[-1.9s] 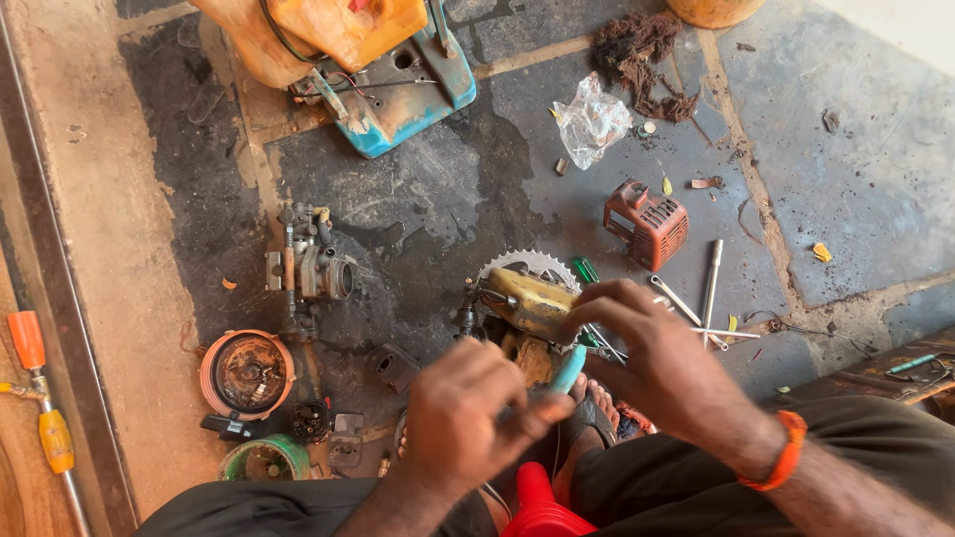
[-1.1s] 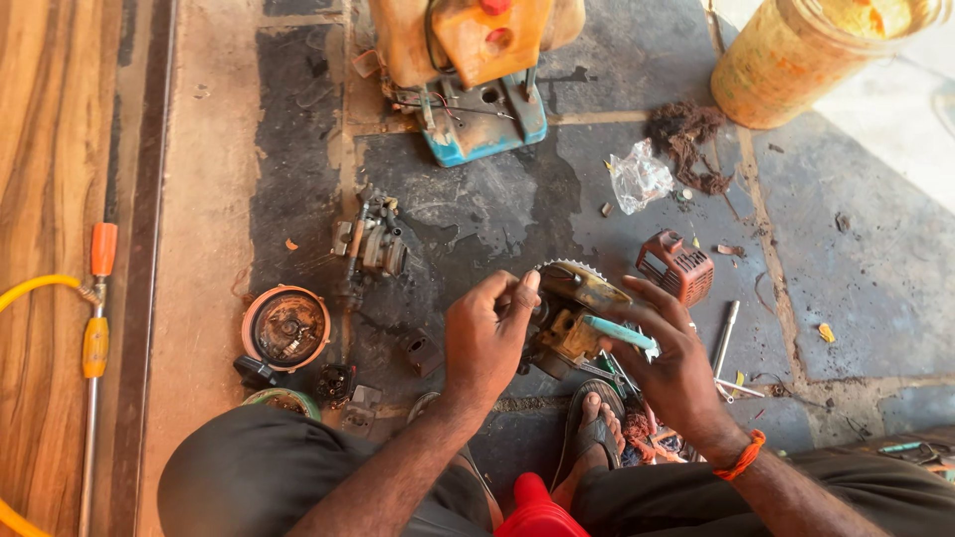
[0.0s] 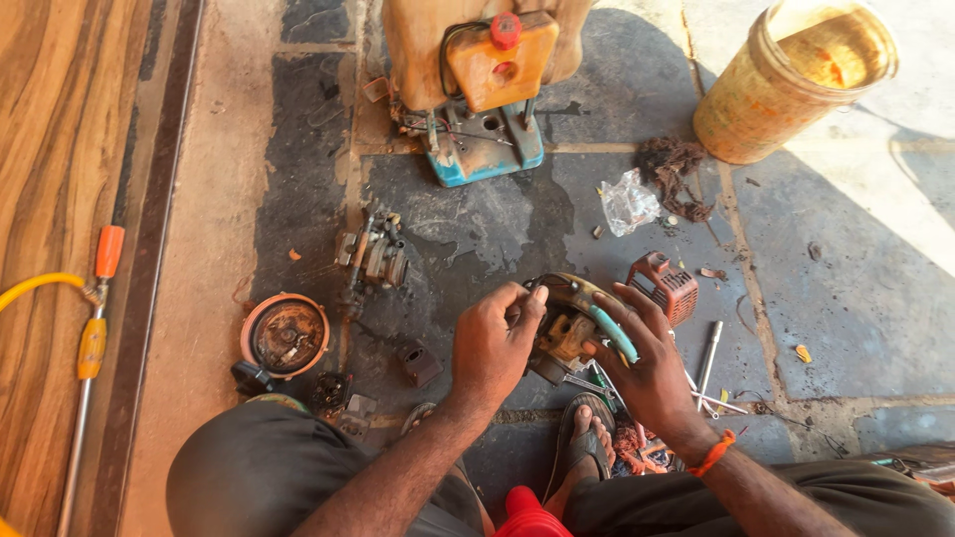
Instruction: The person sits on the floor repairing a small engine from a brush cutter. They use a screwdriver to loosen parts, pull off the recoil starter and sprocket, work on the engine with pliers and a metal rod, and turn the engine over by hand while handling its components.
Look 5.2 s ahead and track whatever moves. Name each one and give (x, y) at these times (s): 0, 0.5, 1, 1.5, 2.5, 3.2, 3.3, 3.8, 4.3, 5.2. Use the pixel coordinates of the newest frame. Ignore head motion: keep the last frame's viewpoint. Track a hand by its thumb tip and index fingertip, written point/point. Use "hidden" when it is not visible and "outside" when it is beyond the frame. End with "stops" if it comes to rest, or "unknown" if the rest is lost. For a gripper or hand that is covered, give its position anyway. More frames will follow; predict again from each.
small brush cutter engine: (564, 325) (577, 320) (588, 323) (576, 327) (571, 333) (568, 330) (571, 330) (594, 308) (636, 254) (625, 260)
teal T-handle screwdriver: (612, 333) (625, 326) (626, 330) (624, 327) (626, 338) (647, 315) (678, 303) (750, 264) (738, 218) (688, 242)
left hand: (545, 292)/(529, 316) (553, 289)/(538, 317) (560, 289)/(549, 316) (553, 296)/(538, 324) (548, 302)/(533, 326) (547, 305)/(532, 331) (552, 311)/(540, 332) (587, 329)/(571, 336) (657, 303)/(601, 253) (649, 313)/(599, 267)
right hand: (589, 349)/(598, 304) (602, 342)/(597, 316) (607, 344)/(606, 310) (608, 349)/(613, 308) (596, 345)/(606, 321) (618, 340)/(614, 325) (639, 334)/(636, 317) (706, 299)/(705, 296) (717, 239)/(719, 241) (682, 263)/(683, 267)

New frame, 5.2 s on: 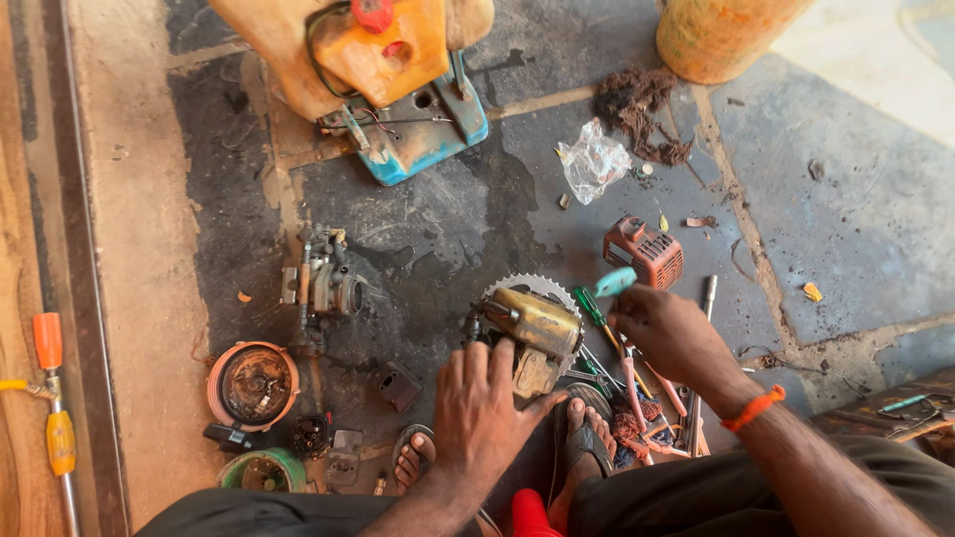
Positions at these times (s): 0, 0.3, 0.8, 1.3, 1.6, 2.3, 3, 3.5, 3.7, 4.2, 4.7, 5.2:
small brush cutter engine: (530, 334) (520, 368) (498, 417) (486, 438) (483, 427) (526, 443) (541, 432) (514, 382) (508, 383) (525, 354) (514, 358) (511, 361)
teal T-handle screwdriver: (615, 282) (601, 346) hidden hidden hidden hidden hidden hidden hidden (501, 343) stops
left hand: (568, 399)/(502, 344) (560, 440)/(489, 390) (508, 511)/(438, 450) (391, 477)/(486, 524) (407, 479)/outside outside outside outside (354, 525)/outside (350, 471)/(404, 512) (345, 449)/(407, 476) (329, 462)/(388, 484)
right hand: (607, 315)/(615, 313) (585, 401)/(600, 411) (551, 437)/(554, 422) (476, 487)/(497, 430) (448, 502)/(472, 440) outside outside/(530, 523) (483, 508)/(527, 435) (460, 505)/(493, 430) (467, 441)/(516, 426) (434, 445)/(503, 410) (396, 463)/(475, 456)

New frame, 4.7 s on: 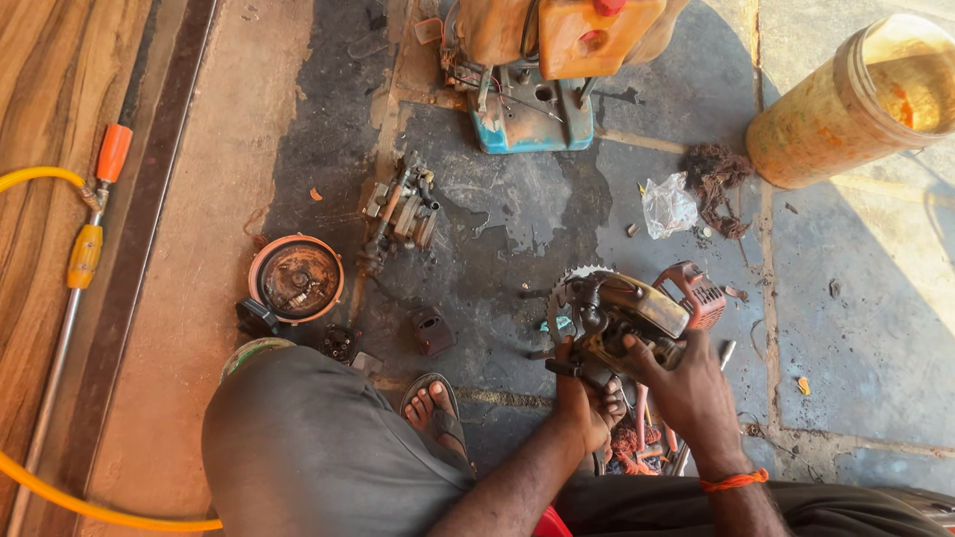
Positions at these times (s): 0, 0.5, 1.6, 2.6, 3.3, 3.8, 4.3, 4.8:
small brush cutter engine: (627, 322) (622, 324) (629, 328) (629, 328) (628, 327) (626, 330) (615, 322) (606, 320)
left hand: (561, 315)/(622, 351) (544, 320)/(601, 353) (514, 365)/(522, 383) (465, 272)/(441, 279) (621, 375)/(611, 368) (602, 407)/(578, 390) (585, 391)/(575, 370) (562, 394)/(554, 369)
right hand: (631, 340)/(684, 336) (606, 340)/(650, 365) (560, 420)/(548, 411) (600, 410)/(623, 403) (649, 389)/(645, 385) (640, 385)/(638, 381) (590, 419)/(638, 311) (557, 408)/(616, 309)

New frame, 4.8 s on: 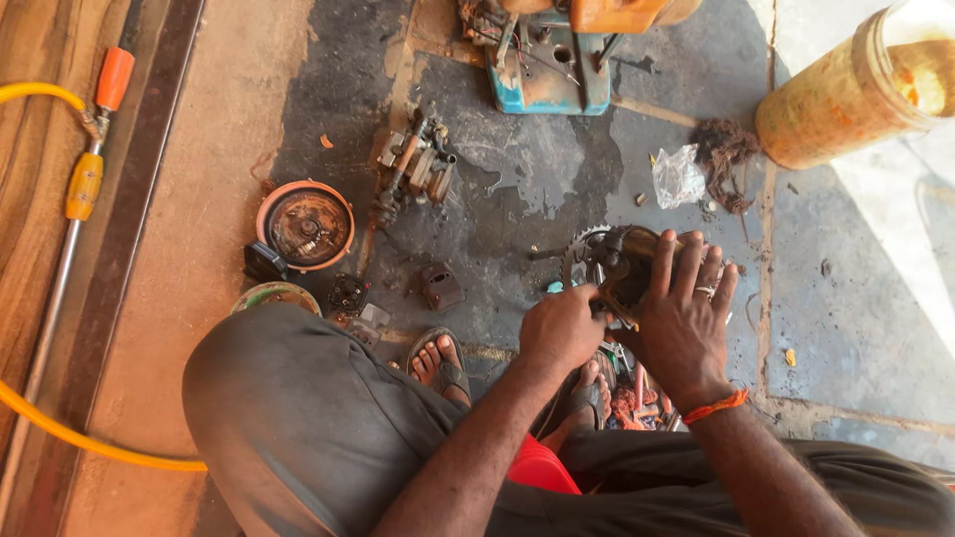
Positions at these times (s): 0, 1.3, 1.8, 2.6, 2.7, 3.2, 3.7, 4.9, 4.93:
small brush cutter engine: (630, 272) (645, 287) (645, 282) (711, 302) (716, 317) (681, 362) (687, 350) (676, 350) (675, 350)
left hand: (611, 320)/(599, 298) (653, 275)/(686, 323) (631, 264)/(657, 287) (729, 253)/(621, 228) (823, 327)/(744, 173) (863, 399)/(818, 297) (799, 337)/(756, 266) (810, 332)/(745, 269) (812, 331)/(746, 265)
right hand: (606, 333)/(678, 232) (685, 313)/(683, 327) (652, 310)/(662, 332) (827, 377)/(788, 330) (847, 404)/(788, 356) (838, 440)/(758, 374) (803, 389)/(758, 345) (782, 382)/(775, 334) (780, 381)/(777, 331)

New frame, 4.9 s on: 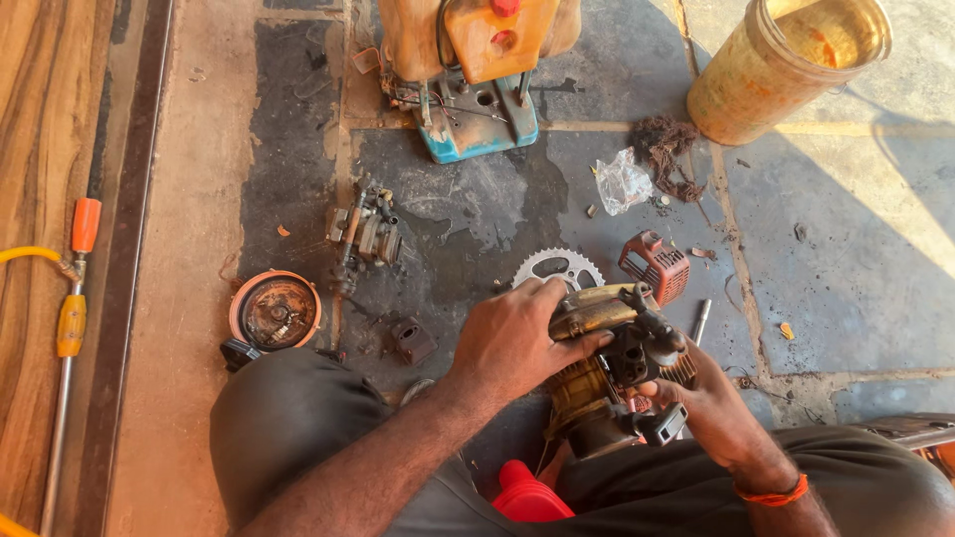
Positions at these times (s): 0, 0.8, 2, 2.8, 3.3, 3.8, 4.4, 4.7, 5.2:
small brush cutter engine: (609, 361) (611, 368) (604, 347) (603, 347) (597, 340) (592, 293) (582, 287) (580, 288) (574, 297)
left hand: (611, 342)/(559, 290) (607, 345)/(555, 302) (600, 331)/(568, 278) (597, 324)/(565, 269) (586, 321)/(557, 263) (545, 240)/(475, 192) (589, 336)/(554, 271) (569, 328)/(520, 286) (565, 304)/(531, 294)
right hand: (648, 384)/(650, 333) (651, 387)/(649, 333) (633, 377)/(637, 332) (660, 369)/(635, 337) (659, 363)/(634, 342) (648, 327)/(619, 327) (647, 331)/(607, 287) (589, 363)/(590, 321) (581, 362)/(582, 316)

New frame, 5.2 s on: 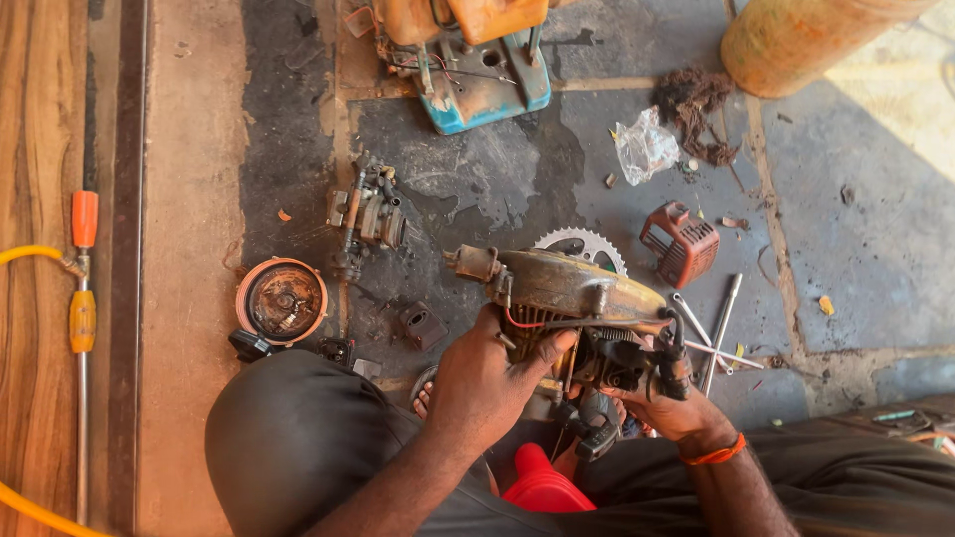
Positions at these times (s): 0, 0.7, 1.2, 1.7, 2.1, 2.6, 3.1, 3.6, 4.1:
small brush cutter engine: (582, 316) (584, 303) (637, 285) (612, 277) (617, 282) (616, 282) (614, 279) (606, 288) (617, 303)
left hand: (568, 342)/(529, 321) (587, 323)/(548, 299) (643, 301)/(611, 270) (627, 286)/(567, 230) (634, 284)/(585, 225) (625, 291)/(588, 232) (622, 291)/(585, 221) (616, 294)/(582, 233) (618, 303)/(571, 292)
right hand: (593, 384)/(594, 328) (602, 381)/(598, 338) (635, 365)/(630, 335) (604, 331)/(596, 317) (602, 343)/(601, 321) (606, 339)/(599, 327) (602, 337)/(594, 329) (592, 352)/(627, 327) (608, 357)/(615, 342)

